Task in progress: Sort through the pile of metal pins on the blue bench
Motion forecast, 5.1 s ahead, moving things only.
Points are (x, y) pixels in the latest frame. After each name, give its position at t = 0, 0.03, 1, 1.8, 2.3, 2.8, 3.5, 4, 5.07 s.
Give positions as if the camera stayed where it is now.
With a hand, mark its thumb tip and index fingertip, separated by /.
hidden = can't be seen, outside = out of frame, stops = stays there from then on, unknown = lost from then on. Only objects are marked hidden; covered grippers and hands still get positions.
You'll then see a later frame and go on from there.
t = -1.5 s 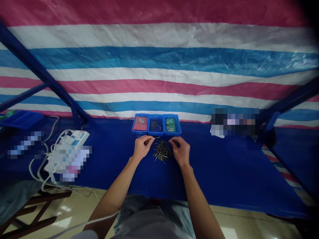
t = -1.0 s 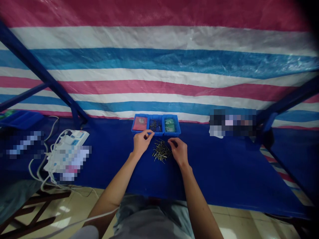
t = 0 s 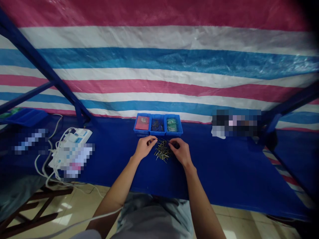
left hand: (157, 141)/(157, 140) (157, 141)/(158, 139) (160, 145)/(160, 146) (159, 145)/(159, 147) (159, 145)/(159, 146) (159, 145)/(159, 148) (161, 145)/(157, 152) (160, 143)/(157, 151) (161, 143)/(159, 150)
right hand: (170, 144)/(170, 143) (170, 144)/(169, 143) (164, 145)/(162, 145) (162, 145)/(160, 145) (162, 146)/(160, 146) (162, 146)/(159, 147) (163, 145)/(164, 153) (163, 145)/(161, 148) (164, 145)/(161, 147)

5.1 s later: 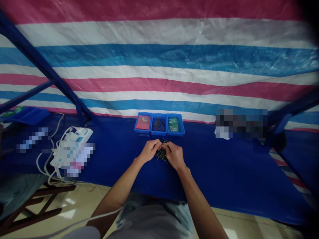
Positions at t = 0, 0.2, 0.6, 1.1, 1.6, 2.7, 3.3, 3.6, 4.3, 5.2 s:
small metal pin: (162, 143) (163, 143) (163, 143) (162, 143) (162, 143) (163, 143) (163, 143) (164, 143) (164, 144) (156, 136)
left hand: (162, 142)/(160, 149) (162, 143)/(162, 149) (163, 144)/(163, 148) (161, 142)/(160, 148) (160, 141)/(158, 148) (162, 142)/(161, 148) (162, 144)/(163, 148) (163, 144)/(164, 148) (163, 144)/(164, 146) (155, 137)/(156, 137)
right hand: (165, 145)/(162, 147) (165, 145)/(163, 148) (165, 143)/(164, 150) (164, 144)/(163, 148) (164, 145)/(162, 147) (167, 144)/(164, 145) (165, 144)/(163, 148) (165, 143)/(165, 149) (167, 143)/(166, 149) (174, 140)/(173, 141)

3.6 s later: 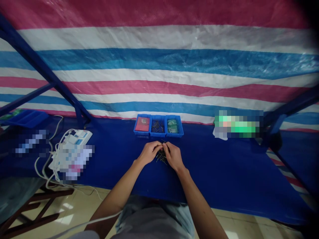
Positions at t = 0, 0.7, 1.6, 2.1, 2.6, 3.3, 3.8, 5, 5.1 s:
small metal pin: (163, 145) (163, 145) (156, 137) (157, 127) hidden hidden hidden hidden hidden
left hand: (162, 146)/(163, 149) (162, 146)/(163, 147) (154, 139)/(155, 139) (156, 129)/(155, 126) (155, 140)/(157, 139) (159, 144)/(161, 145) stops
right hand: (164, 145)/(164, 151) (166, 144)/(166, 150) (173, 142)/(172, 142) (169, 141)/(169, 142) (169, 142)/(168, 144) (167, 145)/(165, 146) (165, 145)/(163, 146) stops

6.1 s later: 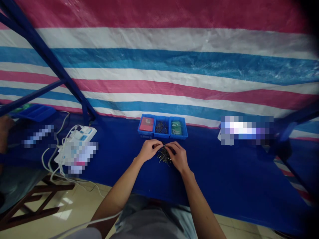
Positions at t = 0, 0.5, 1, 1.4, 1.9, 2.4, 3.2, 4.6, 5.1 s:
left hand: (163, 145)/(163, 146) (163, 145)/(163, 146) (163, 145)/(163, 146) (163, 145)/(163, 146) (163, 145)/(163, 146) (162, 145)/(163, 147) (163, 146)/(162, 148) stops
right hand: (167, 147)/(165, 147) (168, 146)/(166, 147) (169, 146)/(167, 149) (170, 146)/(168, 148) (169, 147)/(167, 147) (168, 147)/(167, 148) (167, 148)/(166, 152) (165, 149)/(164, 154) (166, 148)/(164, 151)

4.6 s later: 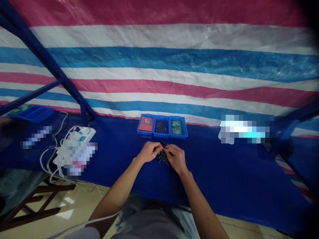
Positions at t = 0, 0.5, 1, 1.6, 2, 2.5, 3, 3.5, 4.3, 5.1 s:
small metal pin: (164, 148) (164, 148) (165, 147) (164, 147) (164, 146) (165, 146) (165, 146) (165, 146) (160, 136) hidden
left hand: (162, 148)/(161, 153) (163, 147)/(162, 151) (164, 147)/(163, 150) (163, 146)/(164, 149) (163, 146)/(164, 148) (163, 146)/(165, 147) (163, 146)/(163, 147) (163, 146)/(163, 147) (160, 136)/(158, 140) (163, 145)/(162, 146)
right hand: (165, 149)/(164, 154) (166, 148)/(164, 151) (166, 148)/(164, 149) (166, 148)/(164, 149) (166, 147)/(165, 151) (168, 145)/(170, 154) (169, 145)/(168, 150) (170, 146)/(167, 148) (175, 143)/(173, 145) (172, 144)/(170, 145)

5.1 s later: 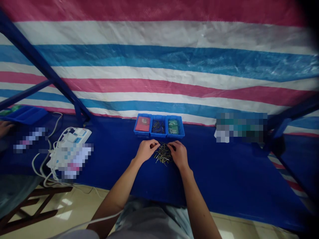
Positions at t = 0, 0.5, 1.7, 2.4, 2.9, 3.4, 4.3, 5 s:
right hand: (169, 144)/(167, 144) (172, 144)/(169, 145) (164, 147)/(161, 147) (164, 146)/(164, 151) (165, 147)/(161, 146) (165, 146)/(162, 147) (165, 146)/(163, 148) (164, 147)/(161, 145)

